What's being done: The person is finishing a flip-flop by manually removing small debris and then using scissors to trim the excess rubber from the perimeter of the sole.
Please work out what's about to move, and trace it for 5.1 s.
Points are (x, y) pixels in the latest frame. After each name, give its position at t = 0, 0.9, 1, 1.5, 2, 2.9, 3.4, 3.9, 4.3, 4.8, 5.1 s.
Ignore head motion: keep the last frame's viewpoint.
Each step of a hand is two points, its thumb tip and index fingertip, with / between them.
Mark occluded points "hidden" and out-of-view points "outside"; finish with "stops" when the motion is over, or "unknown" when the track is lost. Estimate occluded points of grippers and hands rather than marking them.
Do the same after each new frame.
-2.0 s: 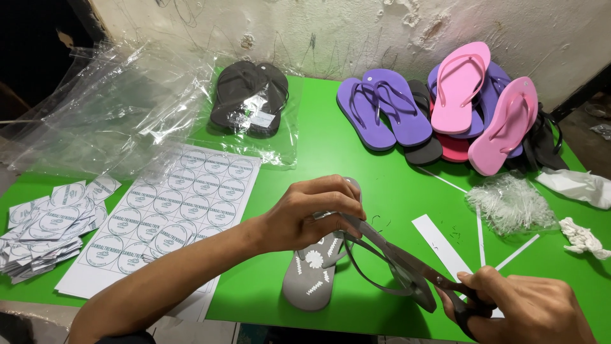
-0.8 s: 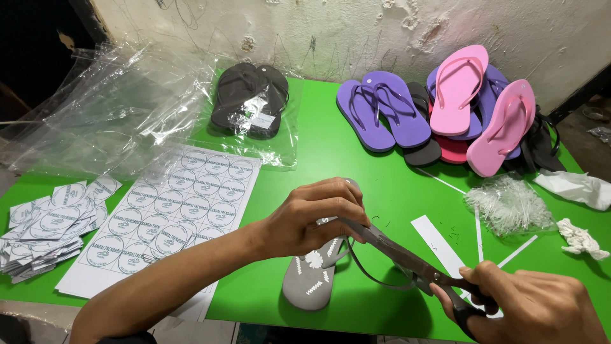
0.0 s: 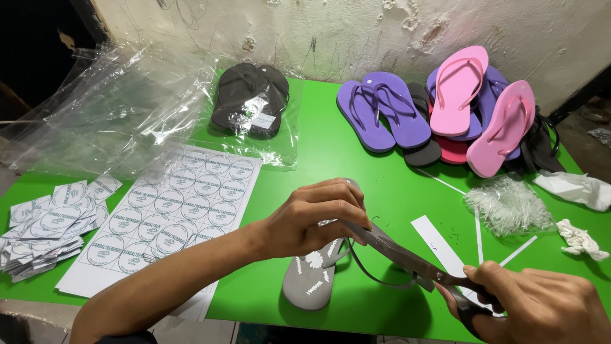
gray daisy-print flip-flop: (376, 241) (373, 237) (373, 237) (373, 237) (373, 236) (404, 240) (422, 241) (394, 223) (389, 221) (386, 219) (384, 218)
black-handled scissors: (443, 279) (437, 277) (438, 276) (436, 277) (440, 271) (478, 258) (492, 256) (472, 284) stops
left hand: (356, 229)/(367, 222) (355, 229)/(366, 222) (354, 229)/(366, 224) (356, 232)/(368, 224) (358, 232)/(366, 224) (411, 270)/(422, 237) (419, 236)/(451, 236) (392, 226)/(412, 223) stops
right hand: (450, 287)/(473, 287) (439, 287)/(469, 285) (451, 287)/(467, 284) (434, 294)/(474, 289) (434, 289)/(466, 274) (439, 265)/(456, 246) (461, 265)/(483, 241) (448, 316)/(490, 285) (445, 291)/(494, 274) (448, 294)/(495, 275) (449, 296)/(496, 279)

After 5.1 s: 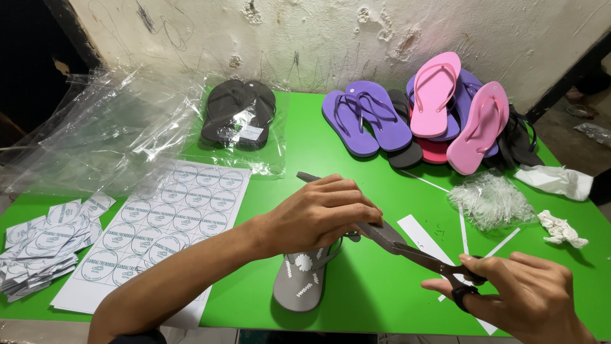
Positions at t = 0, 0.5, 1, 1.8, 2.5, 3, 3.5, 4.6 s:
gray daisy-print flip-flop: (355, 214) (354, 213) (352, 211) (351, 209) (351, 208) (350, 208) (353, 209) (347, 204)
right hand: (427, 287)/(468, 267) (429, 288)/(471, 268) (428, 284)/(465, 268) (428, 293)/(461, 269) (427, 297)/(459, 272) stops

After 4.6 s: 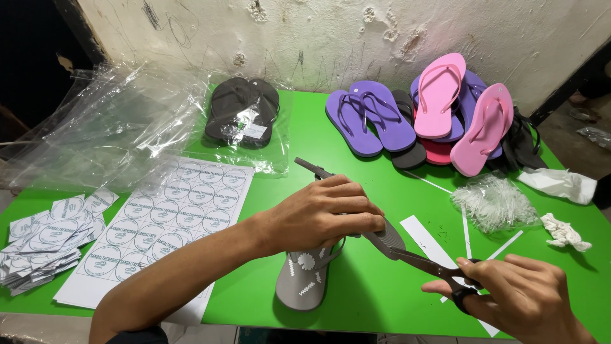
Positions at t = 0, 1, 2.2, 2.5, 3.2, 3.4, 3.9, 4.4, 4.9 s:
gray daisy-print flip-flop: (353, 204) (349, 200) (345, 192) (342, 190) (339, 190) (337, 190) (334, 189) (330, 198) (351, 200)
black-handled scissors: (443, 272) (445, 272) (440, 271) (440, 269) (439, 266) (441, 266) (437, 265) (445, 255) (440, 230)
left hand: (370, 223)/(380, 225) (373, 224)/(380, 224) (374, 223)/(380, 222) (373, 223)/(378, 219) (372, 218)/(376, 219) (371, 220)/(375, 217) (376, 219)/(369, 220) (373, 217)/(367, 220) (386, 238)/(389, 192)
right hand: (430, 294)/(461, 273) (431, 293)/(462, 270) (428, 294)/(464, 275) (428, 287)/(463, 273) (427, 286)/(462, 271) (429, 286)/(464, 271) (423, 286)/(462, 268) (427, 281)/(444, 245) (405, 232)/(418, 219)

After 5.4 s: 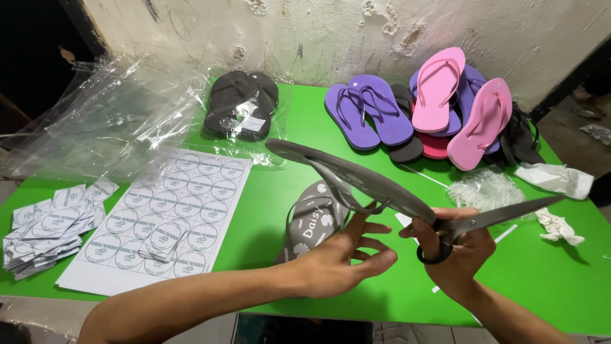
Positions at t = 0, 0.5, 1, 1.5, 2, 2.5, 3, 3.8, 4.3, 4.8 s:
gray daisy-print flip-flop: (355, 182) (321, 216) (288, 208) (290, 215) (289, 217) (287, 216) (283, 202) (281, 205) stops
black-handled scissors: (460, 226) (396, 291) (377, 328) (364, 316) (369, 318) (367, 311) (363, 291) (366, 293) stops
left hand: (394, 256)/(385, 205) (354, 262)/(348, 237) (312, 249)/(307, 221) (323, 257)/(324, 235) (324, 262)/(319, 236) (325, 260)/(324, 238) (320, 243)/(323, 224) (320, 245)/(310, 222) (318, 248)/(306, 223) (322, 251)/(308, 228)
right hand: (417, 221)/(431, 217) (365, 300)/(380, 291) outside/(381, 334) outside/(370, 319) (343, 339)/(378, 325) (343, 329)/(381, 335) (339, 306)/(372, 306) (341, 322)/(380, 310) (353, 330)/(371, 298) (346, 328)/(378, 306)

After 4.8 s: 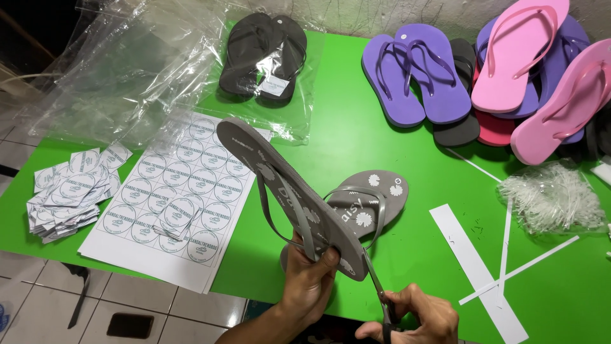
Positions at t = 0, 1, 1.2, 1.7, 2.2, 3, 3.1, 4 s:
gray daisy-print flip-flop: (294, 199) (296, 200) (296, 201) (298, 204) (310, 212) (369, 228) (359, 239) (330, 274)
black-handled scissors: (382, 298) (384, 298) (388, 296) (389, 298) (401, 297) (431, 297) (422, 305) (397, 309)
left hand: (336, 253)/(324, 220) (338, 256)/(330, 221) (337, 257)/(328, 223) (341, 263)/(326, 233) (353, 277)/(335, 233) (312, 261)/(349, 219) (349, 274)/(351, 225) (334, 270)/(308, 257)
right hand: (354, 332)/(391, 312) (357, 333)/(390, 304) (363, 332)/(392, 304) (363, 338)/(397, 310) (375, 339)/(406, 299) (399, 312)/(407, 302) (392, 323)/(402, 319) outside/(382, 309)

